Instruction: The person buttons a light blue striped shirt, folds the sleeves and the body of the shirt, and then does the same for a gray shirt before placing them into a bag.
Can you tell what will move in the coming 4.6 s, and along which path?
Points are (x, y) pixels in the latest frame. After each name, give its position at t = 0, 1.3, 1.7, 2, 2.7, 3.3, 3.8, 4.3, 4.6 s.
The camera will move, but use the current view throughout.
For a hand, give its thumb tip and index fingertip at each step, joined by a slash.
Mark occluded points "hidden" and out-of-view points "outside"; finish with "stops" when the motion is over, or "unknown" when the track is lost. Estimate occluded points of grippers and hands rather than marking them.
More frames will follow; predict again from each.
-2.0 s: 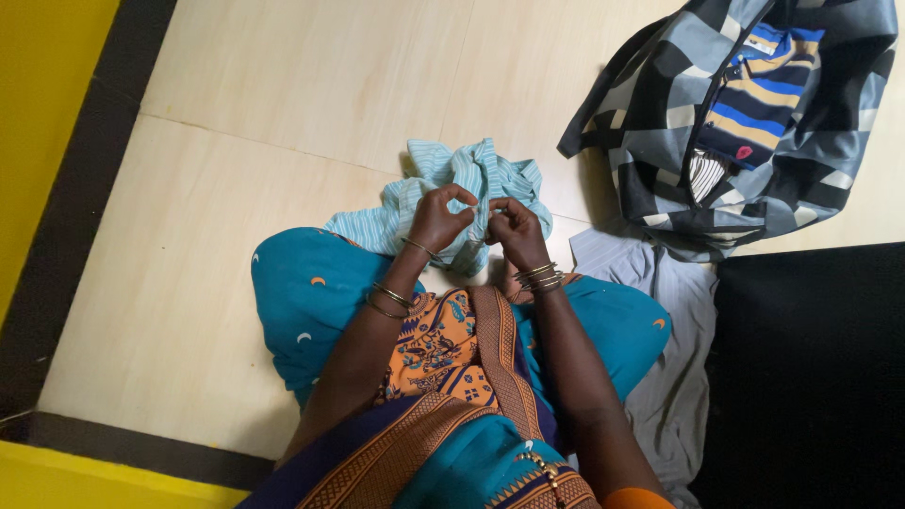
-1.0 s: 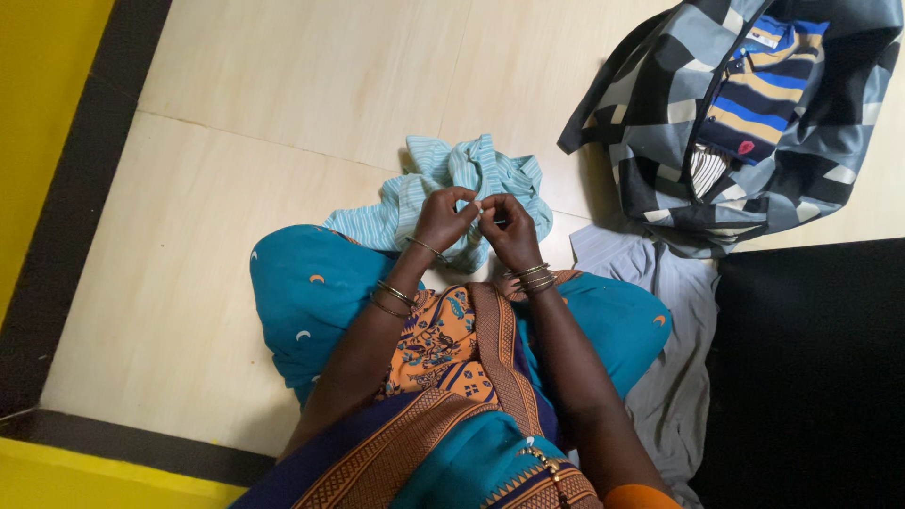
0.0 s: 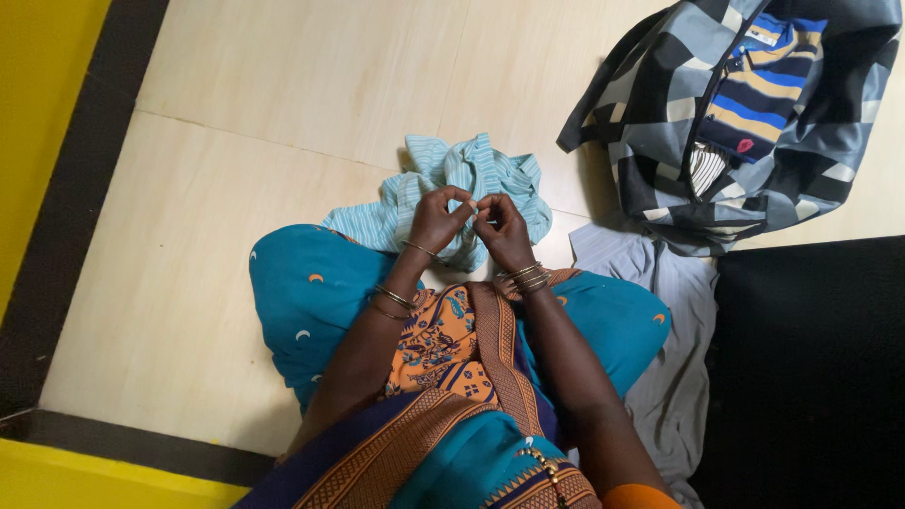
light blue striped shirt: (455, 184) (463, 191) (463, 198) (459, 206) (437, 263) (440, 263) (432, 255) (432, 278) (409, 272)
left hand: (473, 204)/(468, 199) (468, 208)/(459, 189) (444, 199)/(449, 181) (446, 196)/(432, 170) (412, 380)/(437, 394) (443, 206)/(439, 178) (432, 138)/(459, 117) (437, 225)/(465, 222) (365, 263)/(368, 227)
right hand: (476, 219)/(482, 208) (483, 209)/(479, 204) (457, 250)/(453, 248) (531, 198)/(538, 182) (512, 186)/(539, 179) (517, 189)/(533, 174) (512, 207)/(506, 197) (486, 227)/(485, 182) (463, 228)/(454, 211)

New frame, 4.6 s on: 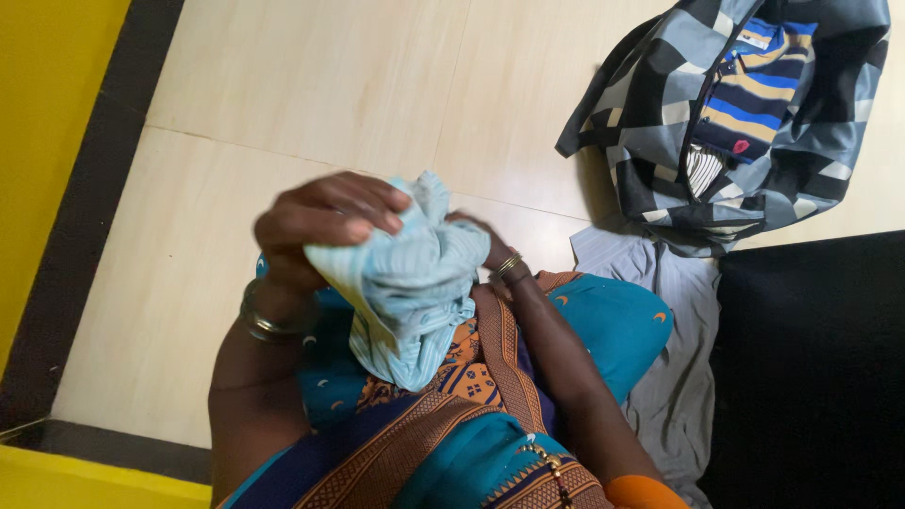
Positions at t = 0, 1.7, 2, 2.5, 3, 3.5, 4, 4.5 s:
light blue striped shirt: (410, 276) (477, 162) (460, 153) (457, 152) (457, 150) (472, 148) (464, 252) (463, 110)
left hand: (359, 265)/(360, 229) (429, 15)/outside (485, 235)/(475, 207) (493, 282)/(502, 277) (480, 267)/(490, 256) (307, 175)/(308, 150) (110, 139)/(94, 104) outside
right hand: (463, 231)/(454, 215) (625, 167)/(645, 160) (579, 179)/(609, 173) (542, 221)/(578, 208) (607, 167)/(612, 166) (762, 212)/(753, 190) (811, 271)/(809, 250) unknown

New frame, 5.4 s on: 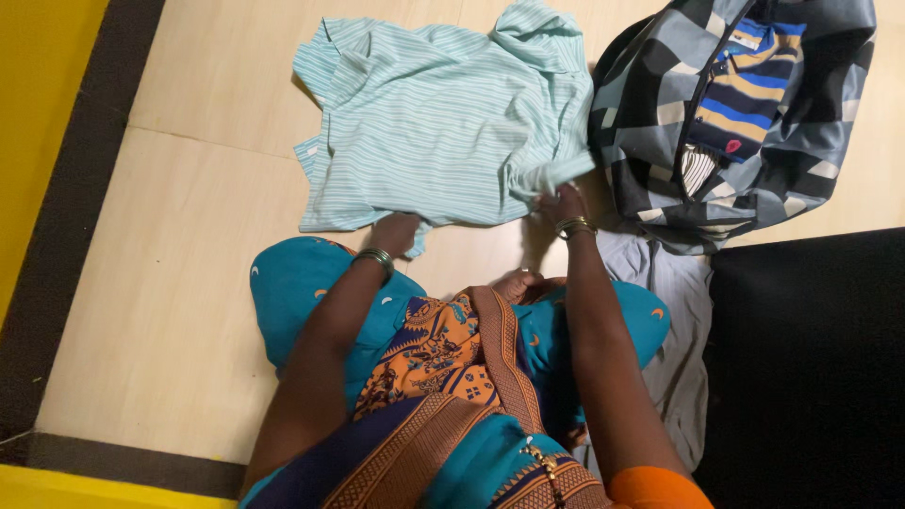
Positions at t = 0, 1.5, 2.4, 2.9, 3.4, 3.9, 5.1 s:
light blue striped shirt: (441, 127) (433, 135) (435, 113) (436, 120) (420, 11) (407, 119) (407, 161)
left hand: (408, 225)/(412, 222) (454, 241)/(445, 218) (287, 142)/(287, 134) outside (79, 19)/(74, 19) (223, 235)/(229, 224) (424, 159)/(433, 160)
right hand: (537, 195)/(556, 183) (559, 179)/(570, 178) (654, 116)/(650, 117) (779, 110)/(762, 75) outside (588, 233)/(573, 225) (459, 258)/(450, 237)

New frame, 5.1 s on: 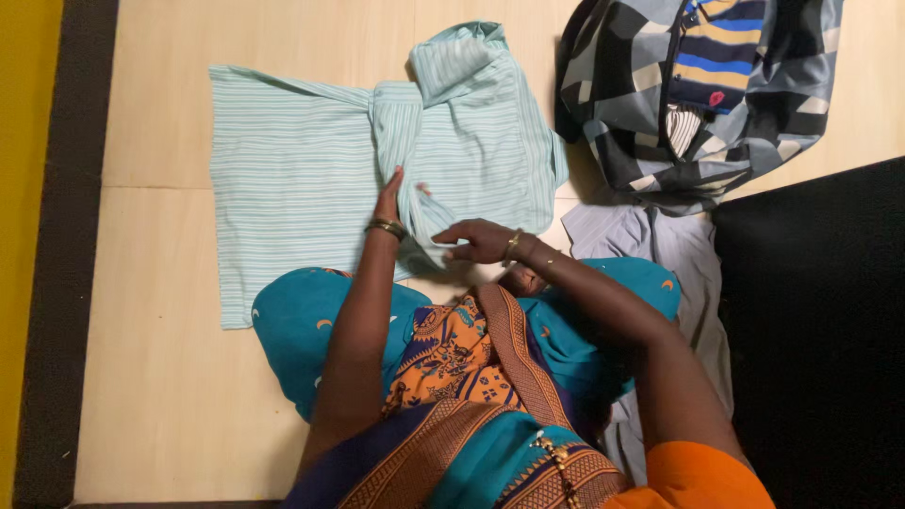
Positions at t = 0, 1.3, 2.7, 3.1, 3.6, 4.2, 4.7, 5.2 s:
light blue striped shirt: (382, 170) (384, 146) (398, 179) (403, 166) (395, 146) (389, 175) (395, 161) (394, 157)
left hand: (398, 164)/(408, 163) (200, 5)/outside (446, 283)/(447, 265) (406, 223)/(409, 218) (274, 197)/(272, 192) (221, 275)/(222, 274) (216, 202)/(202, 199) (183, 173)/(169, 171)
right hand: (449, 255)/(436, 236) (527, 181)/(531, 186) (523, 252)/(494, 230) (508, 257)/(479, 208) (548, 171)/(517, 157) (527, 218)/(508, 213) (541, 119)/(527, 113) (492, 123)/(501, 102)

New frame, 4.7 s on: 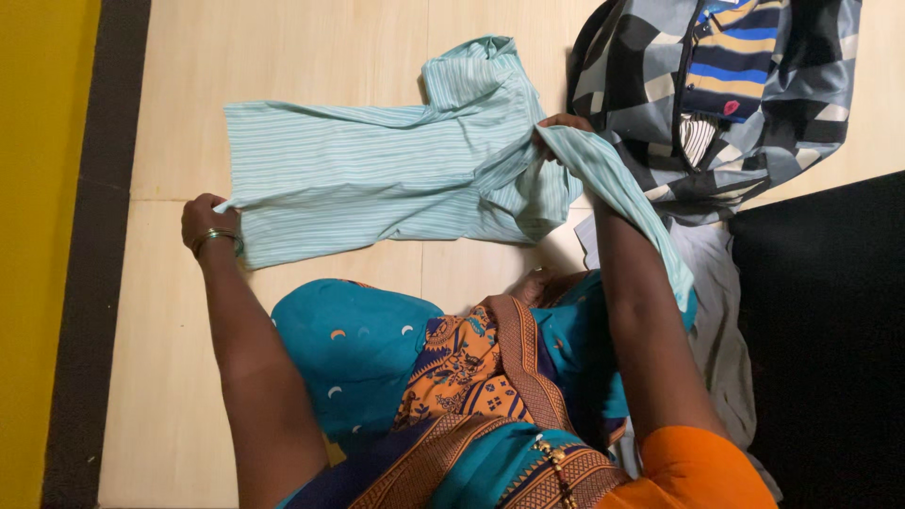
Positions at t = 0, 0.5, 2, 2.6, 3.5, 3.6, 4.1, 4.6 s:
left hand: (238, 212)/(225, 209) (208, 184)/(195, 183) (343, 167)/(340, 162) (278, 128)/(259, 107) (194, 92)/(184, 70) (194, 87)/(182, 59) (207, 58)/(202, 51) (237, 17)/(230, 11)
right hand: (554, 131)/(540, 125) (505, 135)/(514, 115) (507, 180)/(504, 180) (491, 191)/(495, 174) (492, 188)/(500, 173) (491, 192)/(495, 182) (514, 180)/(510, 177) (516, 184)/(512, 179)

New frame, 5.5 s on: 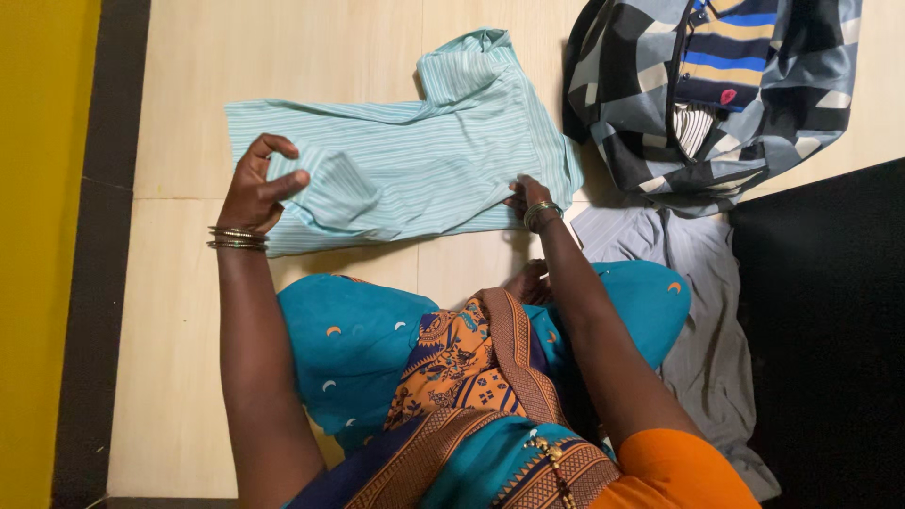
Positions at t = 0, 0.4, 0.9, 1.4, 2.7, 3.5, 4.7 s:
light blue striped shirt: (410, 167) (408, 170) (407, 170) (406, 175) (421, 226) (419, 208) (426, 226)
left hand: (306, 178)/(287, 154) (255, 196)/(248, 183) (285, 214)/(270, 198) (380, 241)/(368, 217) (426, 270)/(404, 284) (454, 206)/(458, 205) (492, 243)/(485, 222)
right hand: (520, 179)/(512, 185) (510, 196)/(514, 183) (520, 188)/(517, 184) (516, 200)/(510, 203) (526, 225)/(530, 220) (474, 123)/(479, 115) (444, 144)/(453, 146)

